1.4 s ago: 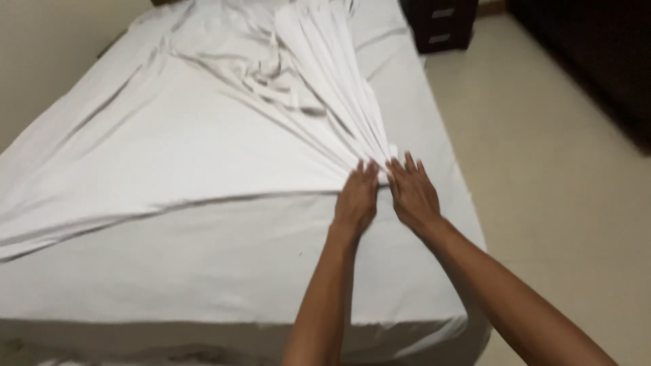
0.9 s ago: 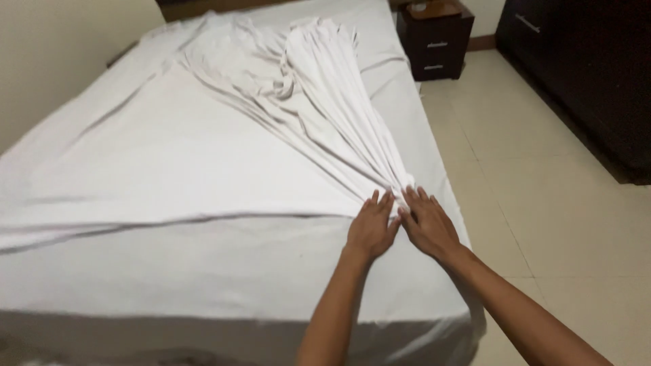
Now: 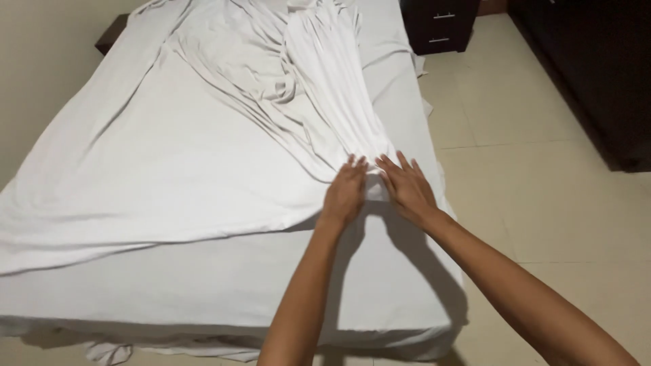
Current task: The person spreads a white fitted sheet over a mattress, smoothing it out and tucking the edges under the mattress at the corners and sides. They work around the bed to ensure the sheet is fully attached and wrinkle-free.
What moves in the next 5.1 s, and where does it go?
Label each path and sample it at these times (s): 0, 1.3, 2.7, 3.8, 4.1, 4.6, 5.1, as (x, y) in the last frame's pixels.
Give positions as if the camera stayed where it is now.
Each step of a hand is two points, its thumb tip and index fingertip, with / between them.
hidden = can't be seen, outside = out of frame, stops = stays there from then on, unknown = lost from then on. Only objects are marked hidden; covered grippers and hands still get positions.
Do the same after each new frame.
white bed sheet: (219, 122) (285, 153) (309, 179) (330, 178) (322, 176) (286, 202) (270, 214)
left hand: (366, 179)/(368, 166) (381, 193)/(369, 174) (528, 308)/(528, 293) (382, 214)/(367, 194) (370, 212)/(363, 202) (361, 275)/(356, 262) (349, 272)/(341, 253)
right hand: (382, 175)/(377, 160) (397, 195)/(395, 178) (558, 308)/(547, 293) (426, 233)/(427, 216) (424, 229)/(422, 211) (432, 293)/(423, 268) (389, 287)/(390, 258)

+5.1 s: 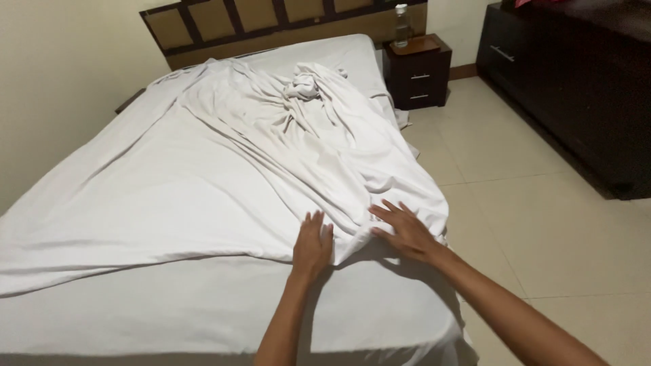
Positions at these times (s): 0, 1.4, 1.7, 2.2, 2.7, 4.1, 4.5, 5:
white bed sheet: (242, 171) (259, 142) (262, 140) (252, 163) (226, 148) (207, 135) (198, 137) (196, 151)
left hand: (330, 227)/(320, 212) (348, 216)/(348, 206) (349, 214)/(350, 208) (350, 253)/(350, 243) (293, 242)/(291, 223) (261, 194)/(266, 188) (267, 202)/(269, 192) (289, 214)/(292, 199)
right hand: (372, 232)/(370, 208) (378, 211)/(381, 196) (384, 208)/(382, 201) (405, 233)/(402, 228) (358, 224)/(365, 207) (309, 201)/(314, 185) (302, 203)/(304, 187) (301, 211)/(301, 202)

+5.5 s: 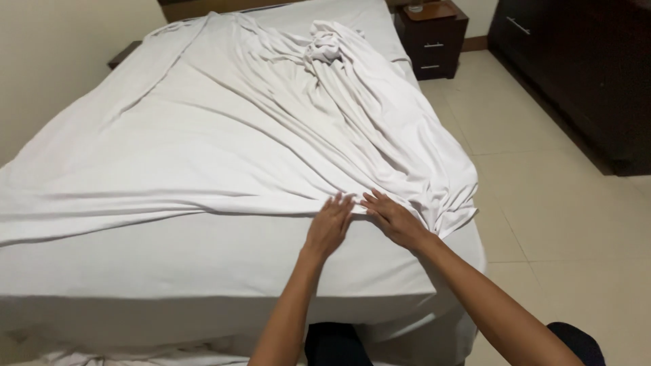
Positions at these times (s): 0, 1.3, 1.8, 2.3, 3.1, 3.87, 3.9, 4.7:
white bed sheet: (259, 127) (237, 122) (234, 115) (235, 124) (225, 137) (219, 126) (220, 131) (215, 140)
left hand: (351, 214)/(352, 200) (338, 248)/(337, 232) (326, 262)/(327, 243) (346, 253)/(338, 227) (376, 223)/(372, 209) (329, 195)/(328, 184) (330, 196)/(329, 185) (344, 200)/(341, 188)
right hand: (369, 212)/(361, 202) (355, 244)/(344, 228) (342, 255)/(333, 239) (358, 244)/(351, 224) (384, 222)/(387, 205) (335, 194)/(338, 177) (335, 196)/(338, 177) (352, 195)/(352, 176)

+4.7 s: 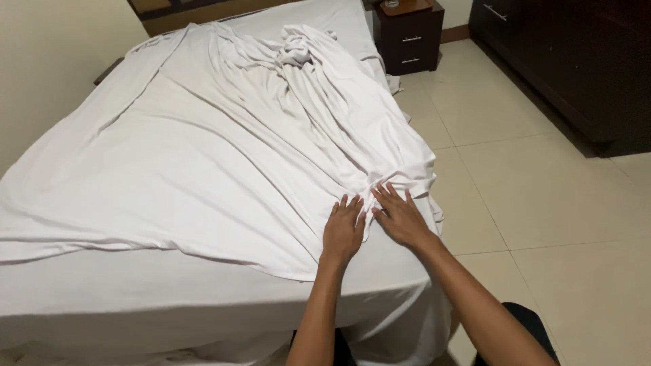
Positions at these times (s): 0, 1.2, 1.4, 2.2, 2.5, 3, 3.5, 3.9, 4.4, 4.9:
white bed sheet: (239, 142) (225, 136) (232, 139) (247, 145) (247, 138) (248, 142) (254, 130) (236, 133) (216, 134) (229, 128)
left hand: (364, 213)/(362, 200) (389, 223)/(389, 208) (404, 224)/(402, 209) (413, 227)/(414, 205) (310, 211)/(300, 197) (325, 243)/(323, 227) (320, 235)/(316, 221) (316, 235)/(313, 223) (314, 238)/(310, 225) (292, 239)/(284, 222)
right hand: (373, 209)/(375, 188) (399, 217)/(397, 203) (427, 223)/(421, 209) (456, 223)/(461, 197) (351, 235)/(351, 211) (334, 253)/(331, 230) (338, 238)/(334, 223) (335, 239)/(328, 226) (333, 244)/(325, 227) (337, 245)/(332, 226)

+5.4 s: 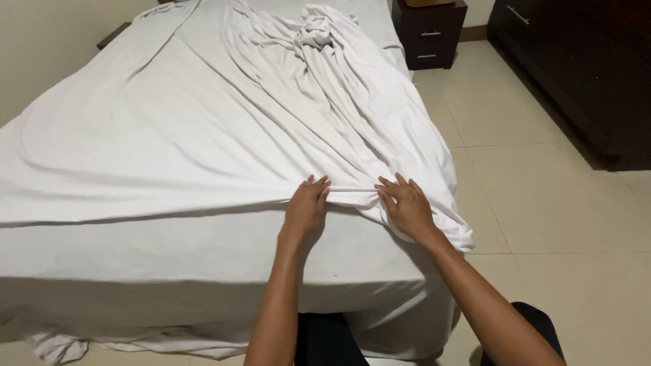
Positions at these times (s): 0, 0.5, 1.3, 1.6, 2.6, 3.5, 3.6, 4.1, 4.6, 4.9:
white bed sheet: (254, 117) (245, 120) (251, 119) (261, 120) (230, 128) (253, 186) stops
left hand: (326, 190)/(329, 183) (292, 203)/(291, 188) (287, 212)/(289, 194) (289, 221)/(293, 203) (274, 276)/(280, 252) (418, 190)/(398, 171) (421, 189)/(400, 171) (433, 183)/(411, 160) (477, 157)/(448, 139) (524, 107)/(488, 91)
right hand: (380, 194)/(375, 192) (357, 204)/(353, 187) (312, 212)/(306, 199) (313, 218)/(309, 204) (311, 277)/(298, 264) (454, 174)/(456, 155) (468, 176)/(470, 157) (492, 181)/(495, 157) outside outside

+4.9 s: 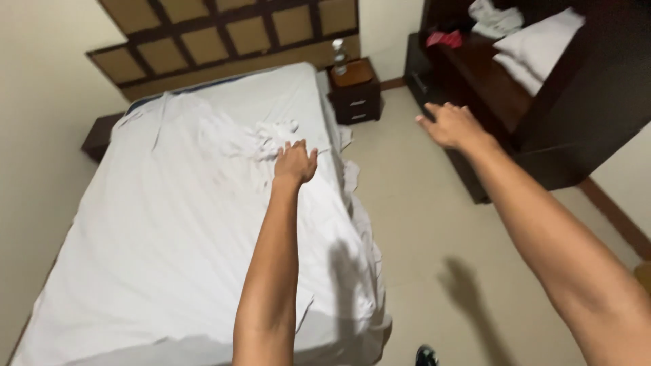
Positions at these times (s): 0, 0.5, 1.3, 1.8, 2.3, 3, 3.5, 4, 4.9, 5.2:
white bed sheet: (198, 222) (198, 222) (198, 222) (198, 222) (198, 222) (198, 222) (262, 83) (246, 85) (252, 79) (263, 81)
left hand: (316, 147)/(303, 138) (344, 97)/(330, 94) (390, 21)/(378, 18) (372, 9)/(358, 15) (361, 23)/(349, 26) (318, 85)/(306, 84) (313, 89)/(307, 91) (310, 93)/(301, 98) (344, 78)/(340, 75) (338, 75)/(337, 71)
right hand: (423, 116)/(434, 100) (439, 64)/(446, 46) outside outside outside (335, 61)/(335, 57) (317, 83)/(316, 76) (318, 85)/(317, 80) (345, 83)/(347, 81) (344, 90)/(344, 87)

